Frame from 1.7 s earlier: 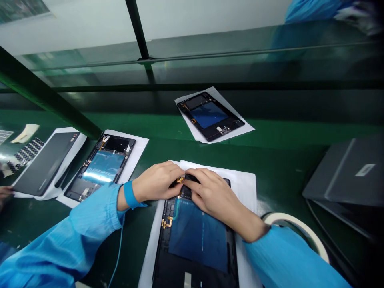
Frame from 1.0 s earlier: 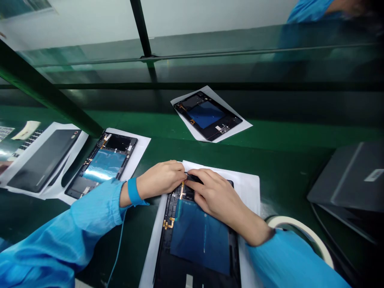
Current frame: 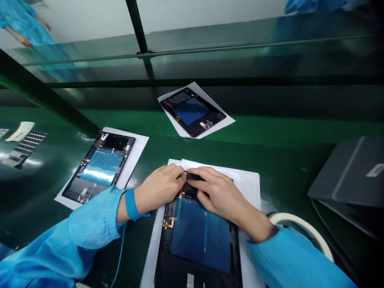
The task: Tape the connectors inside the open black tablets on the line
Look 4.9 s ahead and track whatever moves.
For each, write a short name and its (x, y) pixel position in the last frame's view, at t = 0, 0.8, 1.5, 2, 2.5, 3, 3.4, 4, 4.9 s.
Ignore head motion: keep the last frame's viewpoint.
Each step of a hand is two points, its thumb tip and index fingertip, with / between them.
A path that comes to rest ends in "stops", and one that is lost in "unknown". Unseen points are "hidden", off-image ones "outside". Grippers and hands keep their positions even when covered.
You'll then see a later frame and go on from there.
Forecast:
open black tablet on white sheet: (193, 111) (176, 112) (203, 202) (203, 239) stops
small piece of white tape: hidden hidden hidden hidden outside (183, 177) (179, 179) (178, 181) hidden
left hand: (182, 183)/(181, 181) (174, 192)/(183, 186) (162, 186)/(180, 186) (156, 239)/(157, 209) (153, 230)/(160, 211) (183, 210)/(183, 186) (184, 211)/(184, 189) (183, 209)/(181, 190) (180, 202)/(188, 184)
right hand: (200, 187)/(188, 184) (202, 126)/(200, 129) (225, 284)/(209, 265) outside outside (192, 181)/(188, 178) (189, 184)/(186, 180) (187, 185)/(184, 180) outside/(347, 275)

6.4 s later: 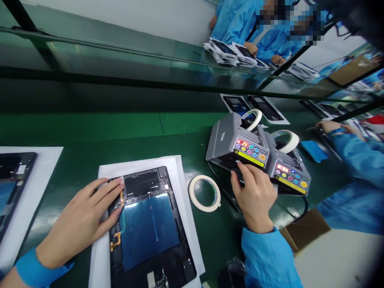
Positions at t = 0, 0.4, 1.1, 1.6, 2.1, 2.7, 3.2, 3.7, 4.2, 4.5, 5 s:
small piece of white tape: hidden (238, 162) (237, 163) (185, 193) (172, 196) (173, 197) (172, 196) (172, 200) (170, 204) (172, 202) (171, 199)
left hand: (118, 207)/(125, 186) (119, 208)/(125, 185) (119, 207)/(125, 186) (126, 207)/(130, 193) (166, 194)/(160, 195) (161, 186)/(160, 189) (167, 201)/(159, 194) (166, 206)/(163, 190) (165, 208)/(162, 191) (165, 208)/(162, 192) (164, 207)/(161, 196)
right hand: (235, 173)/(239, 163) (237, 174)/(241, 163) (236, 168)/(238, 164) (191, 196)/(187, 192) (176, 194)/(167, 186) (176, 194)/(166, 186) (177, 193)/(166, 185) (176, 196)/(167, 187) stops

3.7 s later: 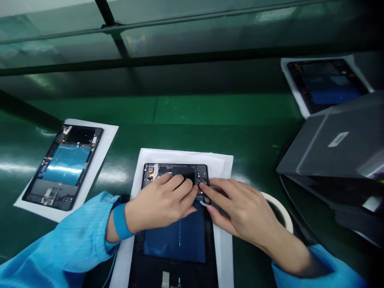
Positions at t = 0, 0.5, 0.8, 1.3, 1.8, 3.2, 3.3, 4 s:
small piece of white tape: (205, 204) (202, 207) (204, 206) (203, 202) (202, 185) (200, 183) stops
right hand: (211, 201)/(202, 186) (209, 204)/(201, 189) (210, 203)/(202, 189) (208, 202)/(204, 188) (207, 188)/(204, 181) (205, 189)/(204, 189) stops

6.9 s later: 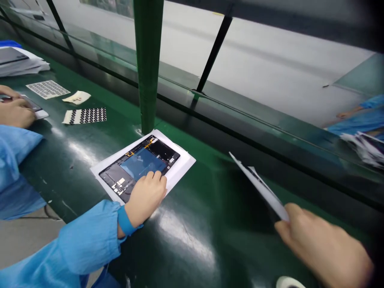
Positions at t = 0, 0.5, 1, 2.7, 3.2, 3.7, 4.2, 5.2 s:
open black tablet on white sheet: (140, 167) (160, 158) (162, 164) stops
open black tablet on white sheet: (261, 186) (251, 214) (241, 242) (228, 267) stops
small piece of white tape: hidden hidden hidden outside (233, 207) (227, 206) (225, 206) (233, 207)
left hand: (163, 187)/(160, 186) (160, 168)/(158, 170) outside (221, 266)/(219, 266) (219, 232)/(220, 216) (220, 235)/(221, 217) (219, 235)/(219, 217) (221, 223)/(225, 210)

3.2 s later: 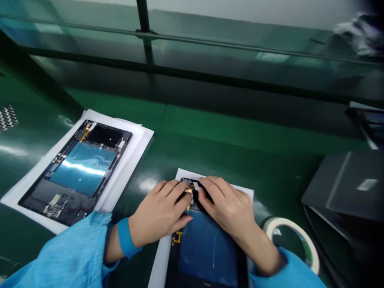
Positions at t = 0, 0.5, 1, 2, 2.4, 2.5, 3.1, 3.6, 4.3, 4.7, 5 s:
small piece of white tape: hidden hidden hidden hidden outside outside (234, 221) (235, 224) (236, 228) (240, 208) (237, 203)
left hand: (190, 216)/(190, 197) (192, 218)/(190, 197) (191, 218)/(189, 197) (189, 206)/(194, 187) (190, 206)/(192, 186) (189, 206)/(191, 187) (234, 219)/(224, 219) (235, 209)/(227, 214) (235, 208)/(229, 211) stops
right hand: (204, 187)/(201, 181) (200, 187)/(198, 181) (197, 188)/(196, 185) (276, 231)/(273, 221) outside outside (247, 223)/(240, 206) (246, 225)/(239, 206) (245, 227)/(237, 207) (250, 213)/(246, 202) (246, 208)/(243, 199)

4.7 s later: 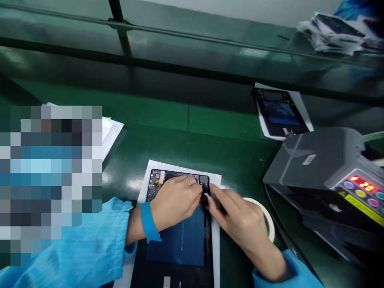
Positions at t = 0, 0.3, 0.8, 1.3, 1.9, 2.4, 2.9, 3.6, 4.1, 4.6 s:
open black tablet on white sheet: (176, 236) (176, 236) (176, 236) (176, 236) (176, 236) (175, 237) (31, 195) (15, 191) stops
open black tablet on white sheet: (281, 112) (281, 112) (281, 112) (281, 112) (281, 112) (281, 112) (281, 112) (226, 108) (212, 114) (147, 242)
left hand: (199, 193)/(196, 198) (200, 192)/(196, 198) (200, 191)/(196, 197) (199, 191)/(196, 197) (194, 201)/(197, 197) (130, 241)/(140, 219) outside/(6, 190) (164, 255)/(153, 251) (163, 255)/(152, 258) outside/(118, 285)
right hand: (212, 198)/(210, 188) (210, 194)/(208, 185) (210, 192)/(208, 186) (209, 193)/(204, 190) (206, 218)/(208, 194) (208, 230)/(210, 230) (207, 247)/(203, 226) (222, 143)/(225, 143) (210, 141)/(213, 145) (164, 251)/(164, 237)

